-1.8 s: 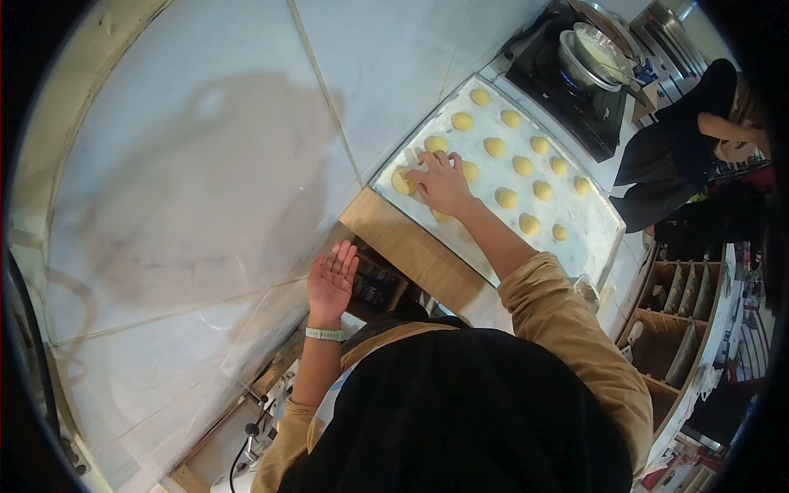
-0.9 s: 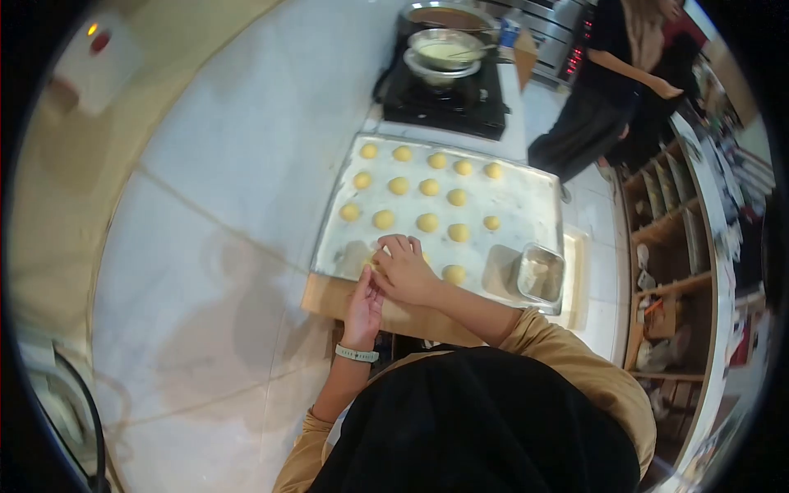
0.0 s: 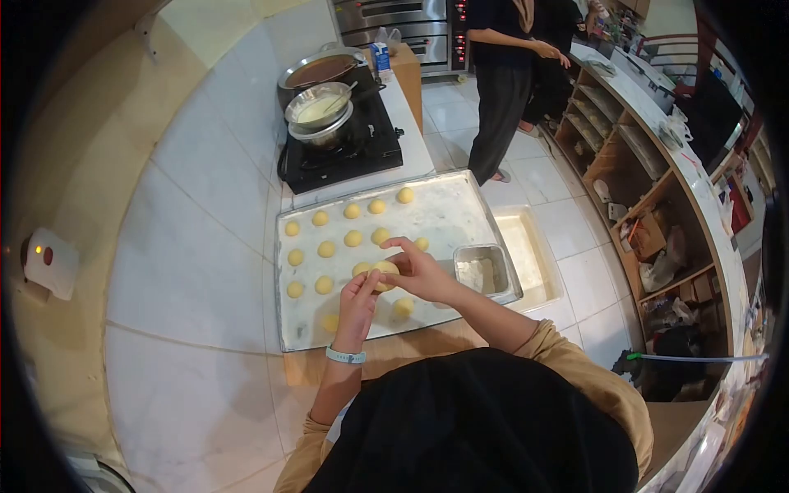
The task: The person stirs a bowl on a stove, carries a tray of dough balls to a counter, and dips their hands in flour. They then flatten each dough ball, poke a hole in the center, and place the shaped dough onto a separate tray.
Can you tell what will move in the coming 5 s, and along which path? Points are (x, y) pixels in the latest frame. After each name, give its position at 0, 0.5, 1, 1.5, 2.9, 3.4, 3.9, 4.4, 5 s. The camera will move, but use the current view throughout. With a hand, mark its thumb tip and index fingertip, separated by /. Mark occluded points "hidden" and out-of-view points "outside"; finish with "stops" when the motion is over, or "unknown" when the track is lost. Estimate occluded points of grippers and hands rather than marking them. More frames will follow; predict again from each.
yellow dough piece: (383, 275) (377, 276) (385, 273) (381, 273) (406, 299) (468, 292) (541, 255) (507, 246) (475, 227)
left hand: (373, 271)/(379, 266) (372, 275)/(366, 262) (374, 271)/(375, 262) (371, 267)/(375, 262) (396, 287)/(402, 287) (458, 281)/(461, 285) (523, 248)/(516, 244) (447, 281)/(445, 282) (432, 291)/(430, 292)
right hand: (385, 277)/(384, 253) (383, 273)/(375, 259) (390, 268)/(383, 255) (391, 268)/(385, 257) (419, 290)/(413, 279) (477, 292)/(474, 271) (536, 261)/(527, 257) (504, 250)/(499, 248) (472, 230)/(469, 228)

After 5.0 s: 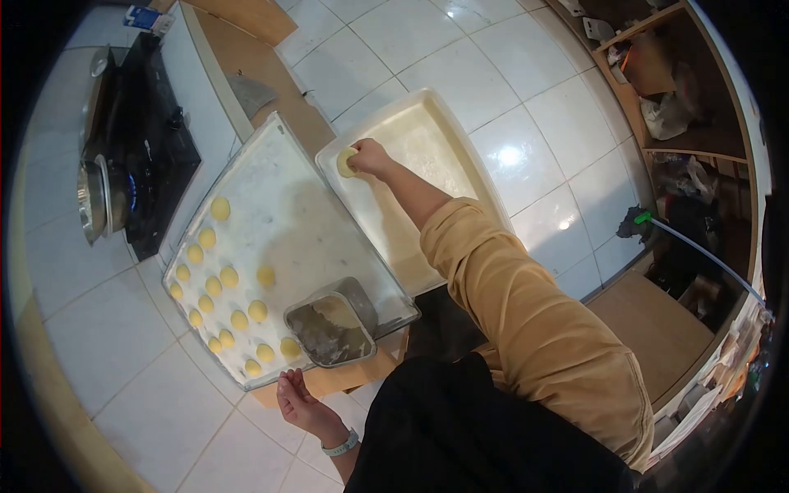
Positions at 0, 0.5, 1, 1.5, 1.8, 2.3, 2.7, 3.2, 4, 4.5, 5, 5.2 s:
white plastic tray: (417, 187) (417, 187) (417, 187) (417, 187) (413, 197) (415, 201) (432, 197) (458, 197) (451, 203) (430, 229) stops
left hand: (282, 381)/(286, 371) (276, 376)/(279, 365) (360, 369)/(366, 374) (479, 300)/(478, 297) (434, 246)/(424, 240) (416, 255)/(407, 253) (425, 257)/(417, 255) (447, 254)/(437, 247) (409, 252)/(423, 229) (419, 288)/(418, 276) (364, 401)/(378, 384) (292, 402)/(312, 388)
right hand: (348, 161)/(348, 154) (360, 159)/(354, 148) (517, 195)/(523, 182) (511, 228)/(524, 208) (490, 226)/(495, 199) (497, 221)/(494, 201) (515, 217)/(514, 199) (549, 207)/(544, 180) (520, 161)/(508, 164) (544, 132)/(534, 121) (351, 308)/(344, 301) (332, 334)/(328, 325)

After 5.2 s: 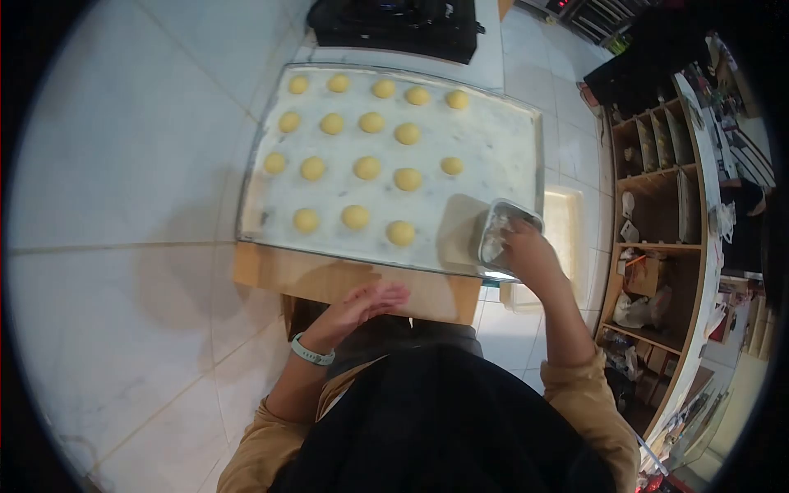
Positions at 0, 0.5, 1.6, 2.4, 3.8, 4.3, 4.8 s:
yellow dough piece: (274, 163) (274, 163) (271, 165) (293, 221) (400, 191) (397, 201) (398, 222)
left hand: (383, 284)/(405, 287) (223, 239)/(263, 215) (228, 270)/(244, 255) (290, 221)/(298, 225) (378, 185)/(382, 162) (380, 184)/(391, 172) (387, 198)/(397, 191)
right hand: (505, 246)/(502, 238) (277, 199)/(274, 162) (285, 161)/(276, 160) (300, 239)/(305, 216) (419, 192)/(415, 169) (422, 199)/(417, 174) (421, 220)/(413, 197)

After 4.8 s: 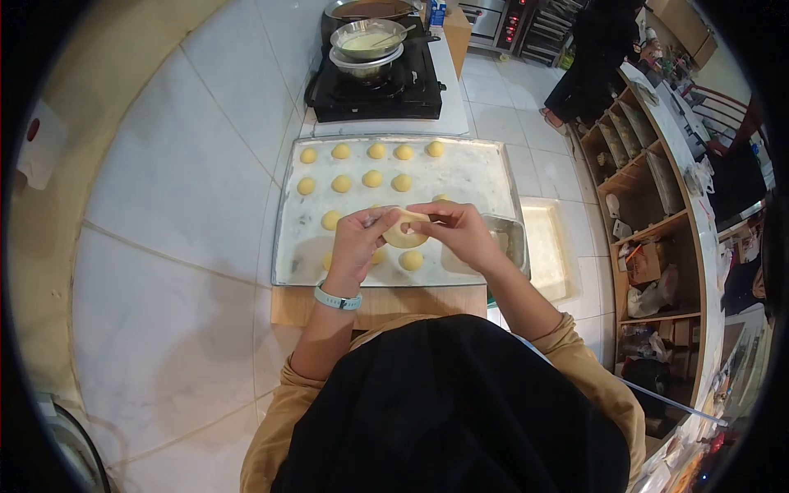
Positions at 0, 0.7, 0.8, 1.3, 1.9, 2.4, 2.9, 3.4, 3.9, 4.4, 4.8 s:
yellow dough piece: (406, 228) (420, 254) (422, 255) (495, 237) (539, 218) (516, 219) (523, 215) stops
left hand: (396, 210)/(401, 209) (411, 234)/(416, 237) (418, 234)/(423, 239) (491, 217)/(490, 225) (530, 196)/(524, 195) (451, 198)/(447, 204) (449, 198)/(448, 201) (442, 197)/(445, 200) (362, 228)/(378, 229) (264, 264)/(291, 249) (263, 294)/(280, 280)
right hand: (420, 220)/(413, 207) (428, 242)/(423, 228) (433, 247)/(429, 232) (505, 231)/(503, 217) (545, 214)/(536, 211) (517, 215)/(516, 214) (535, 219)/(537, 217) (487, 258)/(483, 257) (487, 244)/(491, 243) (307, 208)/(302, 182) unknown

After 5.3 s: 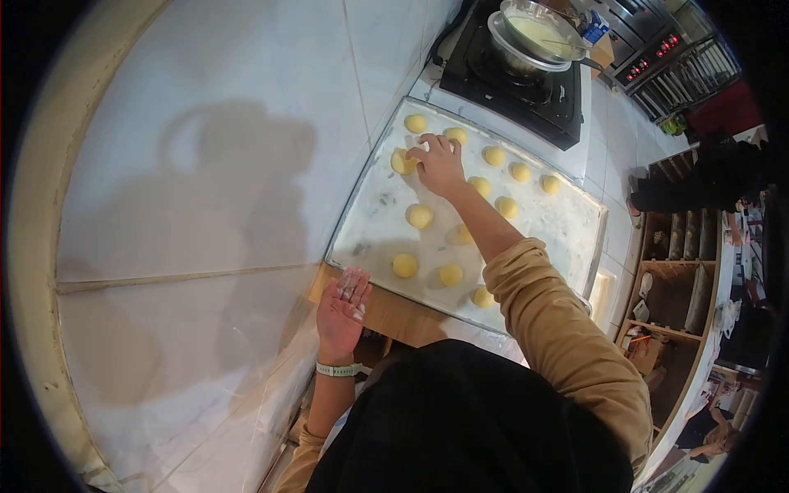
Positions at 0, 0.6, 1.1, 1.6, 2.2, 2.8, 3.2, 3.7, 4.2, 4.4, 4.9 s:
yellow dough piece: (403, 161) (402, 164) (422, 265) (494, 290) (517, 293) (525, 288) (526, 304) (531, 307) (525, 309) (524, 317) (551, 325)
right hand: (422, 163)/(410, 154) (407, 173)/(407, 160) (426, 273)/(434, 258) (491, 321)/(505, 297) (533, 309)/(538, 291) (546, 299)/(549, 279) (543, 310)/(546, 289) (552, 316)/(552, 300) (548, 316)/(548, 299) (546, 320)/(546, 301) (559, 329)/(556, 305)

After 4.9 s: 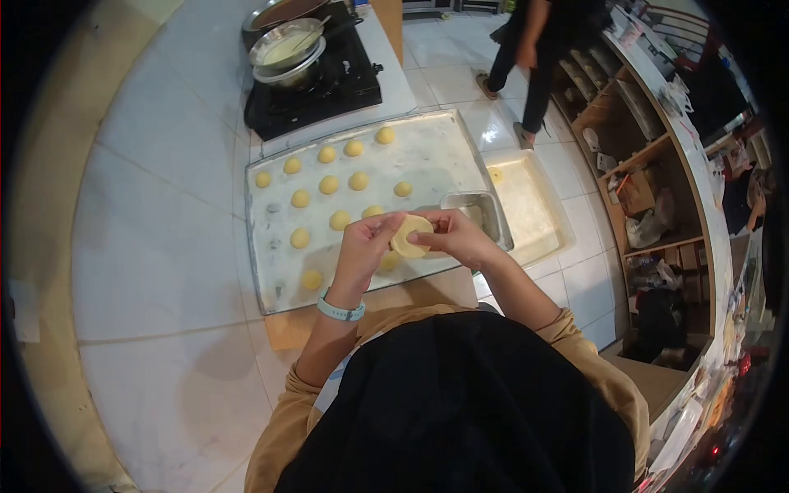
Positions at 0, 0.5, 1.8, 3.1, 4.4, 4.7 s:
yellow dough piece: (411, 235) (464, 211) (489, 211) (504, 218) (526, 196) (525, 200)
left hand: (397, 215)/(406, 212) (448, 194)/(452, 178) (482, 200)/(481, 194) (499, 202)/(498, 205) (523, 188)/(508, 165) (508, 176)/(515, 173)
right hand: (414, 232)/(404, 218) (465, 209)/(454, 197) (500, 204)/(493, 190) (515, 208)/(507, 193) (525, 192)/(513, 186) (529, 196)/(518, 189)

